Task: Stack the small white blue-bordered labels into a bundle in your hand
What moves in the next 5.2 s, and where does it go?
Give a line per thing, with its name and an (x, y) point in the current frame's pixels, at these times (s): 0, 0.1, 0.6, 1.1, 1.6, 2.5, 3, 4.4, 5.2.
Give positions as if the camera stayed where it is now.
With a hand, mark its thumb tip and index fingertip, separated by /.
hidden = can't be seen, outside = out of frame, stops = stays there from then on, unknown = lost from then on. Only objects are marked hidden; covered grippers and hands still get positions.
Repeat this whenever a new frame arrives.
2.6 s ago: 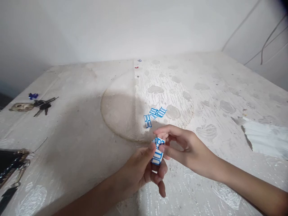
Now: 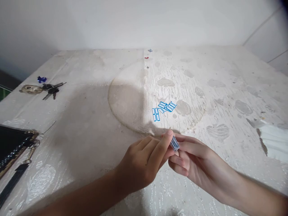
bundle of blue-bordered labels: (174, 143) (174, 143) (174, 142) (178, 133) (175, 147) (175, 170) (176, 169) (177, 171) (178, 171)
left hand: (171, 153)/(176, 134) (172, 154)/(175, 134) (171, 159)/(178, 140) (169, 150)/(165, 132) (170, 152)/(172, 151) (172, 175)/(173, 182) (173, 172)/(172, 183) (167, 172)/(173, 181) (164, 170)/(173, 167)
right hand: (173, 143)/(172, 142) (172, 142)/(171, 140) (176, 142)/(170, 137) (182, 130)/(176, 118) (180, 150)/(170, 149) (179, 178)/(170, 168) (179, 178)/(170, 168) (186, 172)/(176, 169) (183, 181)/(171, 167)

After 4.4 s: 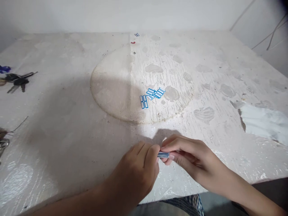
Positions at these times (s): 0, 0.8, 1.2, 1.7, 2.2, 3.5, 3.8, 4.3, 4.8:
bundle of blue-bordered labels: (163, 155) (164, 155) (163, 157) (164, 155) (164, 156) (172, 154) (159, 133) (163, 138) (153, 128)
left hand: (154, 157)/(160, 165) (151, 156)/(160, 152) (151, 159)/(159, 155) (150, 157)/(158, 154) (150, 156)/(160, 149) (171, 150)/(190, 184) (159, 127)/(160, 146) (164, 140)/(166, 157) (157, 132)/(159, 139)
right hand: (172, 154)/(162, 152) (169, 163)/(156, 151) (167, 163)/(155, 165) (156, 176)/(161, 141) (157, 175)/(160, 142) (172, 157)/(176, 167) (155, 133)/(157, 142) (160, 145)/(158, 152) (163, 126)/(150, 108)

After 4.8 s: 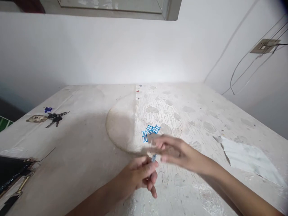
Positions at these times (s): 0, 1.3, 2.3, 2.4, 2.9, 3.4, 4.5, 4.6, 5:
bundle of blue-bordered labels: (153, 159) (140, 150) (145, 155) (145, 155) (144, 156) (144, 157) (149, 162) (150, 162) (148, 160)
white label with blue stripes: (156, 130) (154, 138) (147, 153) (147, 154) (144, 157) (145, 158) hidden hidden hidden
white label with blue grid: (150, 128) (150, 128) (150, 128) (150, 128) (153, 128) (153, 128) (150, 163) (150, 162) (149, 161)
left hand: (156, 162)/(159, 169) (139, 145)/(148, 150) (144, 152)/(148, 162) (144, 152)/(148, 163) (145, 152)/(150, 157) (144, 152)/(151, 157) (148, 155)/(159, 165) (148, 155)/(158, 164) (147, 154)/(157, 162)
right hand: (160, 158)/(152, 144) (154, 134)/(148, 138) (144, 153)/(152, 154) (143, 154)/(151, 151) (156, 131)/(154, 127) (157, 132)/(155, 124) (156, 151)/(146, 159) (157, 151)/(147, 157) (155, 148)/(147, 146)

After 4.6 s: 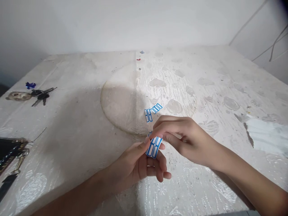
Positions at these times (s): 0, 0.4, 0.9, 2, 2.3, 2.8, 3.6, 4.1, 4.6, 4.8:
bundle of blue-bordered labels: (153, 146) (151, 144) (149, 140) (149, 141) (148, 138) (145, 138) (149, 142) (149, 144) (150, 151) (146, 152)
white label with blue grid: (154, 147) (152, 144) (151, 141) hidden hidden hidden hidden hidden hidden hidden
white label with blue stripes: (157, 108) (157, 108) (157, 107) (150, 142) (147, 140) (145, 140) hidden hidden hidden hidden
white label with blue grid: (148, 115) (148, 115) (148, 115) (148, 115) (149, 116) (153, 128) (151, 142) (150, 146) hidden hidden
left hand: (151, 138)/(165, 149) (150, 136)/(163, 147) (147, 135)/(159, 145) (148, 136)/(159, 146) (146, 134)/(156, 144) (144, 132)/(154, 142) (146, 135)/(156, 148) (147, 137)/(159, 152) (161, 166)/(158, 163) (160, 164)/(163, 153)
right hand: (164, 133)/(150, 142) (160, 129)/(150, 127) (155, 110)/(155, 97) (154, 117)/(147, 108) (150, 121)/(148, 113) (159, 123)/(156, 116) (154, 133)/(154, 137) (152, 136)/(154, 141) (156, 151)/(151, 156) (161, 151)/(143, 155)

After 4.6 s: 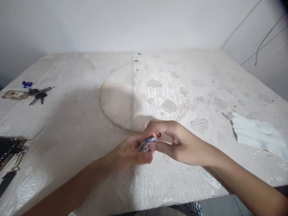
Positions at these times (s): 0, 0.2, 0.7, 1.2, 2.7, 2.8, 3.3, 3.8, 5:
bundle of blue-bordered labels: (146, 145) (143, 146) (116, 100) (98, 100) (111, 109) (111, 111) (110, 115) (112, 115) (103, 110)
left hand: (156, 155)/(153, 154) (155, 155)/(157, 146) (124, 101)/(125, 107) (98, 95)/(102, 94) (115, 106)/(113, 109) (111, 104)/(114, 107) (108, 107)/(108, 97) (102, 104)/(99, 85) (100, 101)/(103, 98)
right hand: (151, 144)/(147, 148) (156, 144)/(140, 147) (166, 116)/(158, 104) (165, 121)/(156, 108) (160, 131)/(152, 124) (159, 131)/(151, 126) (159, 132)/(150, 125) (158, 132)/(150, 128) (108, 109)/(106, 106)

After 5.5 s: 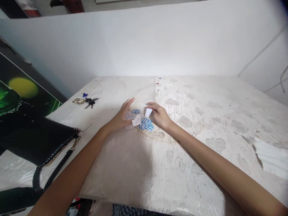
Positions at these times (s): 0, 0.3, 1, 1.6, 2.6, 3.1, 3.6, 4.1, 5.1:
bundle of blue-bordered labels: (142, 120) (137, 120) (142, 125) (139, 126) (140, 128) (139, 128) (138, 129) (136, 131) (132, 137)
left hand: (138, 121)/(135, 100) (137, 126)/(140, 109) (130, 104)/(136, 96) (141, 128)/(143, 117) (139, 116)/(138, 106) (140, 122)/(137, 122) (128, 145)/(130, 126) (129, 145)/(128, 136) (127, 146)/(127, 140)
right hand: (152, 111)/(144, 109) (140, 127)/(136, 120) (153, 96)/(145, 108) (145, 123)/(139, 123) (144, 122)/(143, 110) (142, 124)/(140, 120) (138, 135)/(137, 116) (138, 134)/(137, 117) (135, 140)/(135, 131)

